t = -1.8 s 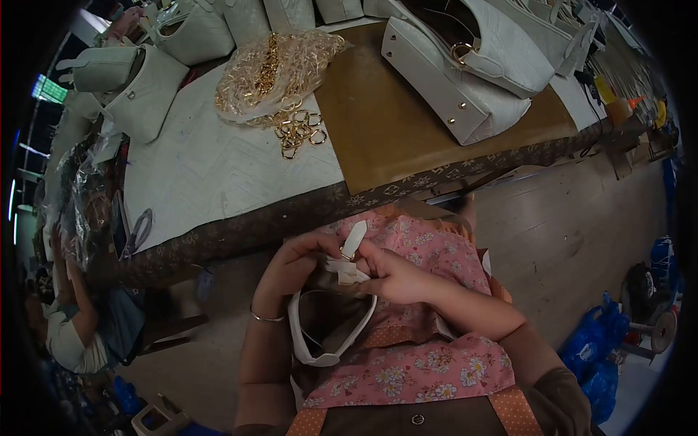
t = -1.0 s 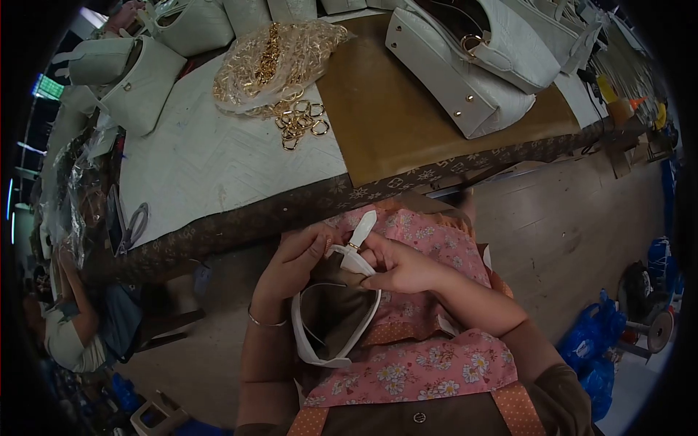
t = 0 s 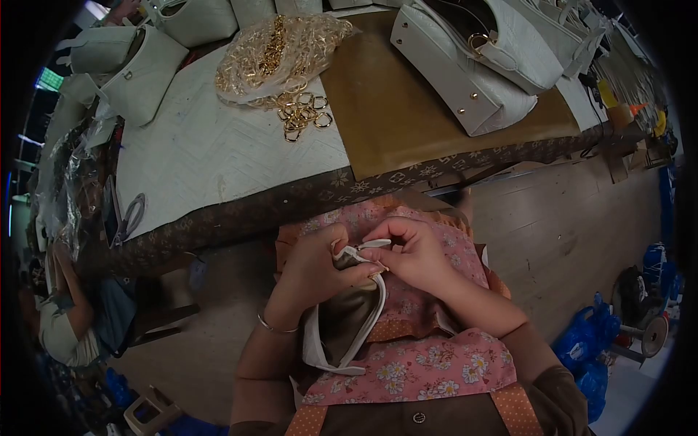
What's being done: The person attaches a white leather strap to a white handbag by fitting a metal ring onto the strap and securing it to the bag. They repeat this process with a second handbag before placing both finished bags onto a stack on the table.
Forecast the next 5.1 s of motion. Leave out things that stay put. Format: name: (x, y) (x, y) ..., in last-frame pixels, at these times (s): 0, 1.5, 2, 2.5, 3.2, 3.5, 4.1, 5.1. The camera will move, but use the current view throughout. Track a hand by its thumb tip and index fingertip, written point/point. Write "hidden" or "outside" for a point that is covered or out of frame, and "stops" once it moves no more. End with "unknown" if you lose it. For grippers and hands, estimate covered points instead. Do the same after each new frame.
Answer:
white handbag: (342, 316) (340, 318) (338, 319) (340, 316) (336, 313) (340, 315) (344, 318) (318, 284)
left hand: (371, 269)/(331, 259) (347, 270)/(335, 256) (350, 280)/(332, 258) (356, 279)/(333, 259) (351, 253)/(358, 246) (354, 255)/(356, 250) (356, 245)/(359, 243) (302, 332)/(276, 301)
right hand: (369, 253)/(367, 245) (357, 259)/(368, 251) (364, 279)/(364, 264) (358, 265)/(364, 262) (356, 279)/(349, 263) (357, 264)/(350, 260) (351, 278)/(350, 262) (359, 258)/(362, 242)

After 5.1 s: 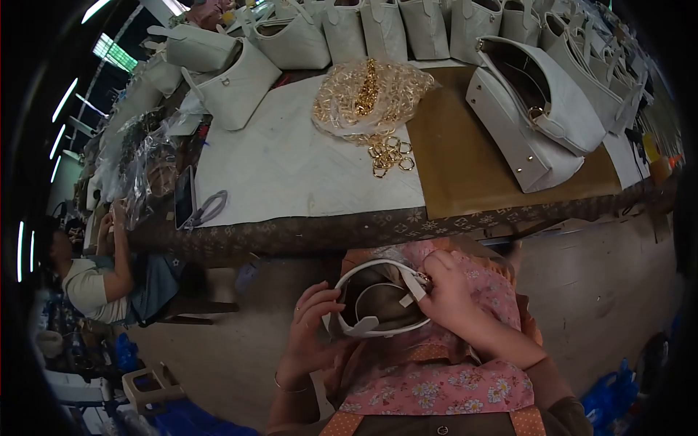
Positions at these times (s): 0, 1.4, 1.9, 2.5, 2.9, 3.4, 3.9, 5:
white handbag: (380, 300) (366, 347) (382, 325) (386, 334) (389, 338) (394, 340) (383, 332) (388, 331)
gold metal ring: (421, 279) (326, 389) (351, 372) (359, 384) (360, 383) (364, 384) (356, 380) (368, 374)
gold metal ring: hidden hidden (390, 170) (398, 249) (399, 267) (410, 275) (421, 281) hidden
left hand: (355, 339)/(342, 307) (386, 305)/(402, 269) (384, 172)/(378, 168) (390, 252)/(391, 246) (397, 278)/(397, 261) (414, 277)/(416, 269) (389, 261)/(394, 251) (401, 274)/(413, 266)
right hand: (418, 285)/(423, 272) (411, 300)/(398, 285) (425, 267)/(424, 256) (416, 274)/(415, 267) (411, 284)/(418, 275) (425, 270)/(424, 267) (409, 291)/(414, 273) (417, 282)/(417, 275)

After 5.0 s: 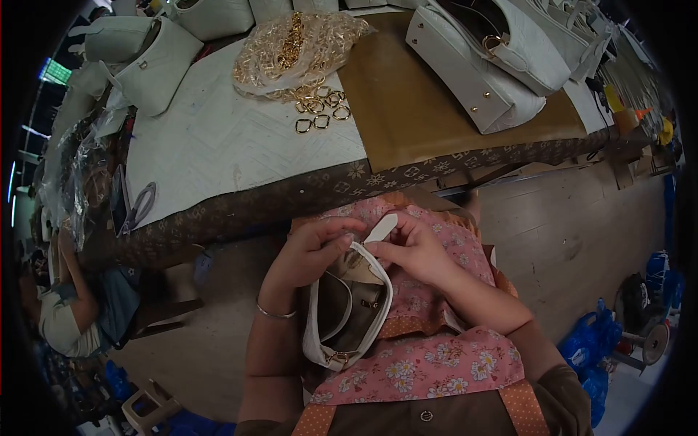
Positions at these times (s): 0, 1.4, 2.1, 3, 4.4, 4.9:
white handbag: (348, 308) (348, 310) (350, 310) (345, 310) (354, 315) (341, 342)
gold metal ring: (337, 361) (342, 356) (341, 363) (332, 360) (339, 368) (313, 392)
gold metal ring: hidden hidden (379, 244) (374, 246) (380, 249) (360, 309)
left hand: (350, 241)/(364, 230) (361, 237)/(374, 233) (358, 280)/(363, 256) (359, 280)/(356, 262) (370, 256)/(369, 249) (331, 311)/(338, 298)
right hand: (370, 248)/(369, 239) (365, 248)/(375, 244) (372, 258)/(374, 262) (365, 270)/(373, 258) (374, 260)/(380, 252) (383, 330)/(331, 276)

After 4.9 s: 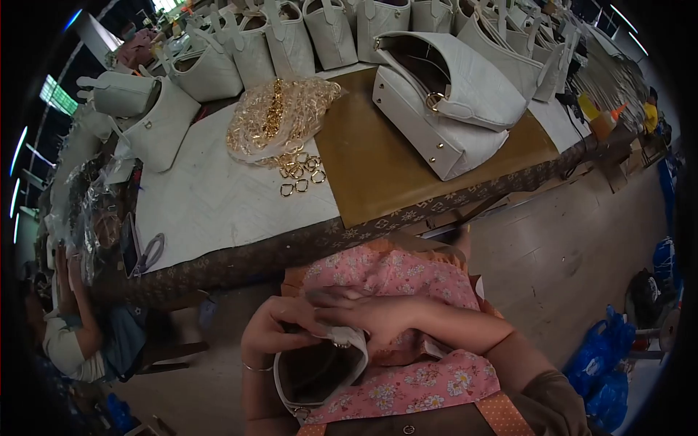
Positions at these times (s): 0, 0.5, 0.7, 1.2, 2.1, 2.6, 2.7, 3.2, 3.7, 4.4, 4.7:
white handbag: (321, 368) (416, 89) (490, 47) (473, 47) (468, 62) stops
white handbag: (162, 128) (162, 128) (162, 128) (164, 127) (307, 334) (335, 349) (324, 353) (327, 330) (335, 346) (338, 350) (337, 351)
gold metal ring: (287, 190) (287, 190) (287, 190) (287, 190) (287, 190) (287, 190) (287, 190) (290, 191) (343, 260) (348, 275) hidden
left hand: (314, 344)/(319, 333) (173, 197)/(171, 180) (140, 151)/(126, 153) (162, 138)/(147, 141) (279, 377)/(264, 371) (291, 397)/(301, 365) (280, 355)/(287, 329) (290, 194)/(285, 193) (331, 262)/(336, 257) (353, 285)/(352, 273) (345, 279)/(348, 273)
right hand: (365, 362)/(316, 316) (551, 139)/(529, 120) (556, 99)/(534, 86) (539, 109)/(517, 114) (347, 273)/(331, 247) (373, 304)/(366, 287) (364, 306)/(357, 295) (361, 264)/(368, 260) (350, 281)/(355, 272) (357, 280)/(361, 279) (346, 281)/(356, 284)

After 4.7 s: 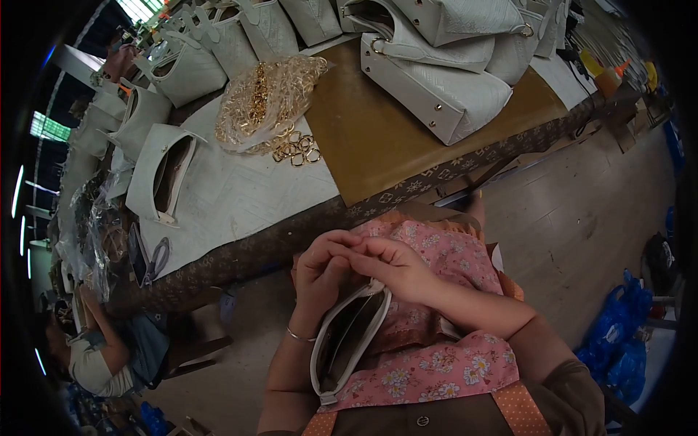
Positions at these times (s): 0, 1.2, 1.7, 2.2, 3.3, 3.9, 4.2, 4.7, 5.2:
white handbag: (349, 340) (344, 336) (346, 350) (347, 352) (349, 361) (351, 359) (349, 361) (350, 364) (355, 361)
left hand: (350, 262)/(354, 255) (345, 242)/(347, 236) (372, 274)/(379, 242) (383, 274)/(376, 238) (399, 284)/(387, 265) (404, 287)/(396, 267) (404, 287)/(396, 264) (404, 290)/(392, 267) (411, 290)/(406, 261)
right hand: (351, 264)/(363, 266) (360, 273)/(366, 261) (364, 266)/(354, 259) (377, 267)/(374, 252) (370, 271)/(364, 258) (374, 260)/(372, 260) (380, 253)/(375, 260) (375, 261)/(371, 263) (388, 264)/(378, 256)

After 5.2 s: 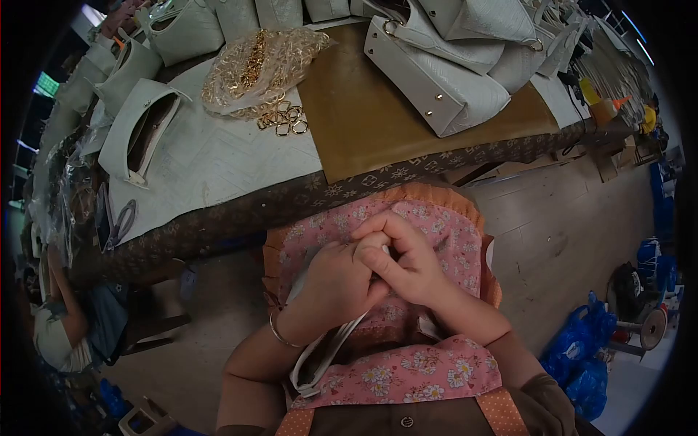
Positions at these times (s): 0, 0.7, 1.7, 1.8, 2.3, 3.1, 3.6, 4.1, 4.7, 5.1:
white handbag: (325, 349) (298, 327) (301, 315) (301, 315) (308, 319) (311, 321) (318, 325) stops
gold metal ring: hidden (327, 259) hidden hidden hidden (329, 252) (340, 250) hidden hidden hidden
left hand: (387, 278)/(385, 246) (337, 266)/(325, 209) (319, 276)/(307, 251) (314, 270)/(306, 252) (303, 243)/(306, 243) (334, 274)/(316, 250) (350, 276)/(325, 250) (356, 281)/(326, 252) (320, 274)/(328, 256) (329, 279)/(328, 257)
right hand: (370, 247)/(358, 238) (329, 304)/(324, 241) (334, 282)/(316, 247) (333, 280)/(316, 247) (334, 273)/(329, 256) (348, 281)/(346, 276) (342, 249)/(344, 238) (350, 256)/(351, 254) (337, 260)/(343, 251) (337, 263)/(342, 251)

